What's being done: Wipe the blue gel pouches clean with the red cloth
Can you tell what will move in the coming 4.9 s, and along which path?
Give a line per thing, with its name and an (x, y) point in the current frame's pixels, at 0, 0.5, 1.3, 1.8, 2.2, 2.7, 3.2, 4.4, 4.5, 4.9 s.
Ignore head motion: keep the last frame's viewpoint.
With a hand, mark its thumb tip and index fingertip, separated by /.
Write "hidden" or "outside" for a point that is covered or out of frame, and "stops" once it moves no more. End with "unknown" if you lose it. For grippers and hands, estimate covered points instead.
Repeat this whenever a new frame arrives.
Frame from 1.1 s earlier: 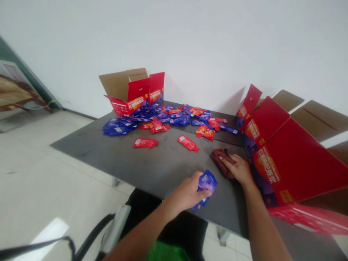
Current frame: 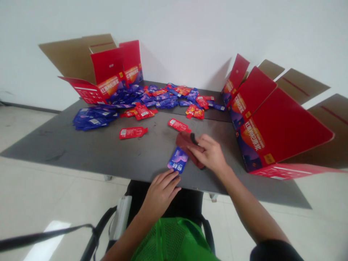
dark red cloth: (189, 147) (180, 149) (181, 144) (177, 147) (180, 143) (178, 148) (181, 143) (193, 134) (197, 133) (203, 135)
blue gel pouch: (178, 160) (176, 164) (178, 160) (178, 163) (177, 160) (177, 163) (177, 160) (179, 159) (179, 158) (183, 155)
left hand: (179, 187)/(182, 179) (178, 187)/(179, 179) (179, 187)/(180, 180) (180, 187)/(179, 180) (180, 187)/(179, 180) (180, 187)/(179, 180) (179, 187)/(179, 181) (181, 182)/(180, 175) (181, 174)/(179, 163) (182, 167)/(177, 156)
right hand: (190, 149)/(190, 143) (180, 153)/(179, 146) (178, 150)/(178, 143) (177, 152)/(176, 144) (178, 150)/(177, 143) (178, 151)/(177, 145) (181, 146)/(181, 139) (194, 133)/(194, 129) (198, 133)/(198, 130) (203, 134)/(204, 130)

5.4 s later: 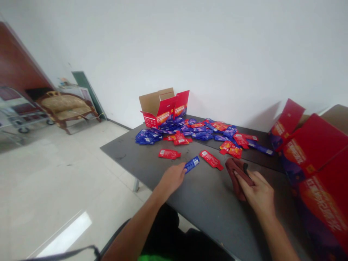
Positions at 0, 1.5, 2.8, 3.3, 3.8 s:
dark red cloth: (237, 177) (234, 182) stops
blue gel pouch: (191, 165) (151, 132) (150, 133) (152, 133) (153, 132)
left hand: (185, 169)/(186, 166) (145, 134)/(151, 128) (145, 136)/(148, 134) (147, 133)/(150, 132) (148, 131)/(152, 127)
right hand: (237, 175)/(239, 171) (233, 179)/(231, 177) (234, 181)/(235, 178) (234, 179)/(236, 179) (232, 179)/(231, 176)

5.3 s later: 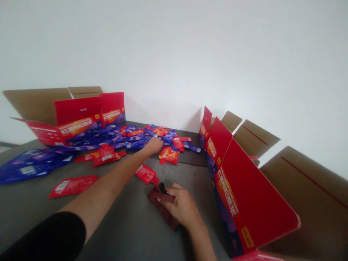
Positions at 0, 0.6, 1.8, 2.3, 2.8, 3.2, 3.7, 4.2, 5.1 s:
dark red cloth: (164, 205) (167, 199) (170, 190) (116, 239) (114, 245) (107, 253) (113, 246) (124, 224) (121, 227)
blue gel pouch: hidden (165, 142) (123, 238) (125, 241) (128, 239) (129, 226) (126, 235) (121, 247) (120, 249)
left hand: (164, 148)/(164, 143) (163, 144)/(163, 148) outside outside outside stops
right hand: (161, 200)/(162, 202) (164, 192)/(164, 190) (168, 187)/(173, 185) (119, 235)/(121, 220) (118, 242)/(121, 225) (116, 245)/(120, 226) (117, 241)/(123, 224) (123, 228)/(128, 214) (121, 230)/(125, 215)

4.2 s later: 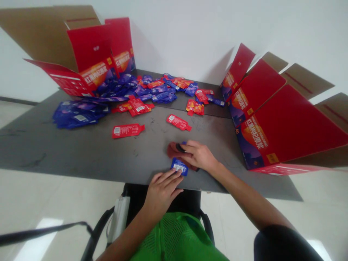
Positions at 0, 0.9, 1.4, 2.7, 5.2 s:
dark red cloth: (178, 153) (177, 154) (180, 147) (202, 131) (206, 134)
left hand: (182, 187)/(184, 179) (182, 187)/(184, 178) (182, 187)/(184, 179) (187, 166)/(184, 155) (152, 74)/(149, 72)
right hand: (180, 155)/(178, 148) (178, 156)/(176, 149) (180, 150)/(179, 143) (204, 131)/(204, 128) (209, 135)/(206, 132)

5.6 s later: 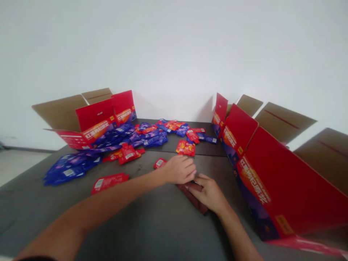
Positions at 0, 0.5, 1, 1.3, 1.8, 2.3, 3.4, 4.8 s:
dark red cloth: (194, 196) (191, 192) (193, 197) (194, 192) (198, 177) (200, 181) (173, 201) (171, 200)
blue gel pouch: (209, 139) (209, 139) (216, 138) (216, 130) (192, 205) (172, 227) stops
left hand: (193, 169)/(189, 168) (211, 144)/(209, 139) (216, 144)/(214, 140) (215, 133)/(213, 131) (188, 190)/(190, 183) (169, 229)/(166, 203) outside outside
right hand: (188, 185)/(187, 184) (191, 187)/(188, 187) (189, 189)/(191, 190) (194, 185)/(195, 188) (198, 178)/(200, 181) (198, 177)/(202, 180) (173, 207)/(173, 196) (170, 207)/(171, 196)

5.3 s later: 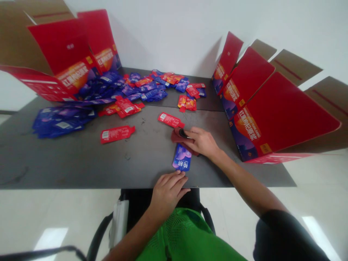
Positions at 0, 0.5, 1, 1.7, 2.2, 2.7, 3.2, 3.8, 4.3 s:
dark red cloth: (183, 138) (182, 139) (181, 139) (194, 133) (205, 139) (208, 138) (205, 141) (192, 148) (190, 151)
blue gel pouch: (182, 157) (182, 157) (182, 158) (183, 158) (184, 157) (192, 159) (189, 165) (186, 167) (185, 168)
left hand: (189, 188)/(188, 179) (190, 188)/(188, 178) (190, 188)/(188, 179) (189, 187)/(188, 177) (184, 166)/(176, 154) (177, 164)/(183, 159) (178, 190)/(183, 176) (177, 190)/(182, 182) (177, 191)/(183, 183)
right hand: (181, 145)/(180, 138) (180, 144)/(179, 135) (180, 143)/(179, 135) (195, 134)/(195, 128) (208, 137)/(206, 133) (211, 136)/(209, 131) (206, 140)/(205, 135) (192, 152)/(192, 145) (192, 154)/(191, 147)

